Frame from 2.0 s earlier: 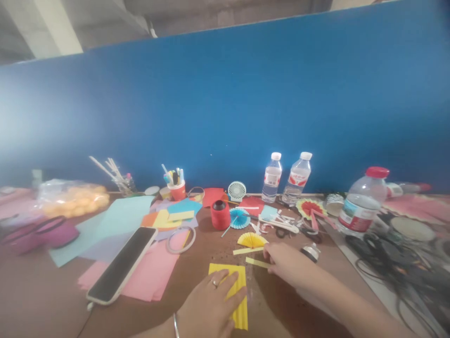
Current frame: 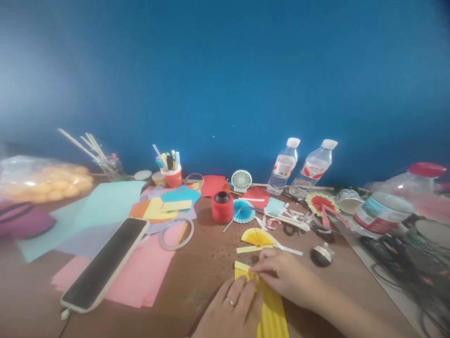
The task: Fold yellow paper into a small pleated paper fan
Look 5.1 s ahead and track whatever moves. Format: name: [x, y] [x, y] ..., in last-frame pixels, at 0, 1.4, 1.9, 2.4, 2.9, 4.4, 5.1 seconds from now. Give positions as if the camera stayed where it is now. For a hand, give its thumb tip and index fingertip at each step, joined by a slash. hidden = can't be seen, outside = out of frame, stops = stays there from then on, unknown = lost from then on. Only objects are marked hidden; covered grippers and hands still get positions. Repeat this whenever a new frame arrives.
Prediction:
creased yellow paper sheet: [266, 306] outside stops
pale yellow paper strip: [247, 269] [256, 277] [257, 281] stops
thin roll of tape: [176, 233] [172, 236] [218, 217] [245, 247] [225, 237] [257, 293] [256, 320]
left hand: [254, 307]/[260, 294] [175, 249]/[174, 255] [210, 240]/[211, 242] [219, 239]/[225, 243] [210, 217]/[214, 222] [253, 237]/[240, 229] [248, 238]/[244, 264]
right hand: [266, 272]/[249, 275] [270, 266]/[269, 275] [271, 240]/[259, 233] [265, 240]/[257, 229] [305, 189]/[297, 195] [271, 223]/[276, 220] [316, 195]/[326, 181]

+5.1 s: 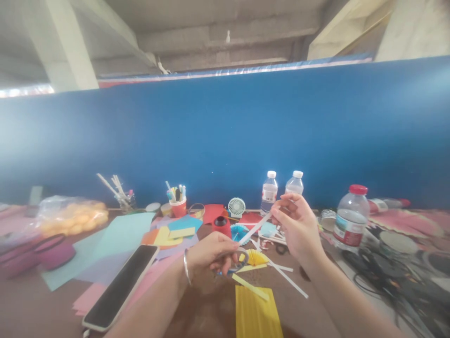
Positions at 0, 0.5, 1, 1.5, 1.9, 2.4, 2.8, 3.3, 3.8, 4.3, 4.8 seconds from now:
pale yellow paper strip: [251, 287] [251, 287] [251, 287] [251, 287] [251, 287] [251, 287] [256, 290] [252, 269] [247, 246] [242, 220] [228, 221]
thin roll of tape: [233, 260] [233, 240] [230, 242] [228, 242] [205, 247] [190, 251] stops
short white piece of tape: [256, 228] hidden hidden hidden [246, 226] [247, 227] [254, 234] [254, 228] [256, 222] [261, 216] [256, 219]
left hand: [239, 244]/[238, 265] [229, 243]/[228, 256] [227, 243]/[226, 256] [230, 238]/[224, 254] unknown
right hand: [276, 208]/[283, 200] [244, 239]/[234, 230] [239, 243]/[237, 241] [241, 241]/[240, 248] [260, 232]/[259, 232] [261, 224]/[258, 226] [256, 229]/[254, 230] [253, 243]/[246, 219] [248, 239]/[247, 211] [254, 224]/[261, 210] [255, 226]/[256, 216]

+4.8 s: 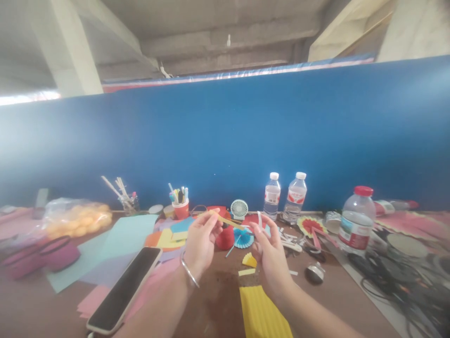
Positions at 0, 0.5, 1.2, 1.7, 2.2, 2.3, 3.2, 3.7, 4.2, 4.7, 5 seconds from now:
pale yellow paper strip: [232, 223] [231, 233] hidden hidden hidden hidden hidden hidden hidden hidden [238, 234]
short white piece of tape: [260, 221] [245, 227] [240, 234] [240, 234] [241, 234] [241, 235] hidden hidden hidden hidden hidden
left hand: [217, 216]/[218, 215] [224, 223]/[227, 223] [237, 235]/[241, 239] [239, 236]/[243, 240] [240, 237]/[244, 242] [240, 237]/[244, 241] [238, 232]/[242, 242] [237, 231]/[239, 239] [237, 231]/[239, 240] [235, 230]/[240, 235] [232, 226]/[236, 234]
right hand: [258, 228]/[260, 218] [251, 230]/[250, 230] [243, 240]/[248, 241] [246, 239]/[249, 242] [246, 237]/[251, 242] [246, 237]/[251, 242] [244, 238]/[246, 240] [243, 236]/[244, 239] [243, 237]/[245, 239] [244, 237]/[246, 243] [244, 240]/[247, 244]

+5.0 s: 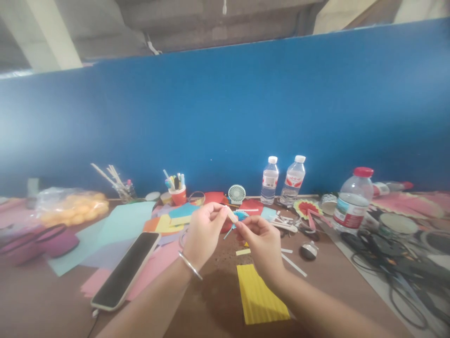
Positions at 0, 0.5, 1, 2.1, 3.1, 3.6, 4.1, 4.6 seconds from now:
pale yellow paper strip: [232, 216] [236, 214] [233, 210] [233, 208] [228, 204] [232, 203] [227, 203] [223, 200]
left hand: [228, 209]/[232, 217] [229, 208]/[235, 206] [234, 213]/[227, 196] [235, 213]/[228, 198] [227, 207]/[220, 196] [232, 210]/[230, 200] [234, 213]/[226, 200] [231, 212]/[222, 198]
right hand: [240, 223]/[242, 226] [242, 224]/[248, 225] [243, 223]/[246, 220] [241, 221]/[246, 221] [241, 223]/[245, 222] [243, 221]/[247, 221] [240, 223]/[244, 220] [242, 218]/[246, 214]

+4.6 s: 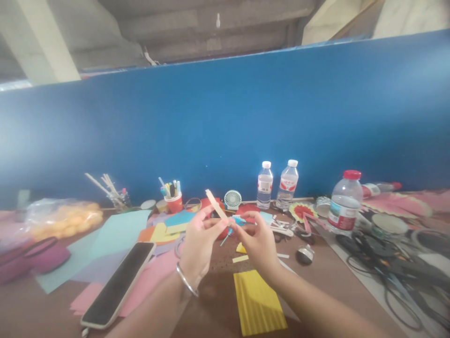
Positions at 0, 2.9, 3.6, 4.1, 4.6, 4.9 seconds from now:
pale yellow paper strip: [217, 207] [225, 237] [222, 232] [222, 225] [223, 231] [222, 227]
black-handled scissors: hidden [287, 223] [278, 199] [245, 222] [243, 212] [267, 201]
left hand: [225, 219]/[217, 205] [230, 225]/[231, 227] [224, 223]/[228, 223] [228, 221]/[228, 216] [231, 224]/[230, 227] [229, 222]/[229, 223]
right hand: [237, 224]/[241, 220] [299, 226]/[293, 220] [288, 205]/[285, 192] [249, 221]/[253, 205] [253, 219]/[254, 205] [262, 205]/[262, 208]

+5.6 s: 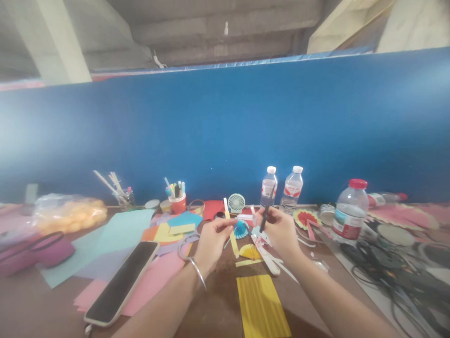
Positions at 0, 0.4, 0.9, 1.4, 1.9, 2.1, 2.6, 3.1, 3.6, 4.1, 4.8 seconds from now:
pale yellow paper strip: [231, 229] [232, 232] [218, 231] hidden hidden hidden [206, 256] [208, 252] [234, 228] hidden hidden
black-handled scissors: [266, 212] [279, 204] [254, 243] [246, 240] [244, 239] [244, 238] [243, 239] [247, 224] [255, 221] [257, 221] [247, 241]
left hand: [234, 227]/[238, 221] [234, 229]/[231, 221] [225, 218]/[225, 216] [228, 225]/[229, 235] [227, 226]/[231, 233] [227, 227]/[231, 233] [226, 225]/[229, 234] [228, 221]/[230, 230] [233, 234]/[235, 239] [232, 233]/[239, 228] [229, 223]/[230, 233]
right hand: [259, 216]/[258, 217] [287, 212]/[287, 216] [244, 250]/[255, 248] [239, 251]/[256, 258] [238, 250]/[256, 260] [238, 252]/[254, 260] [237, 252]/[255, 260] [245, 230]/[250, 248] [246, 223]/[241, 231] [241, 233]/[244, 238] [239, 250]/[252, 256]

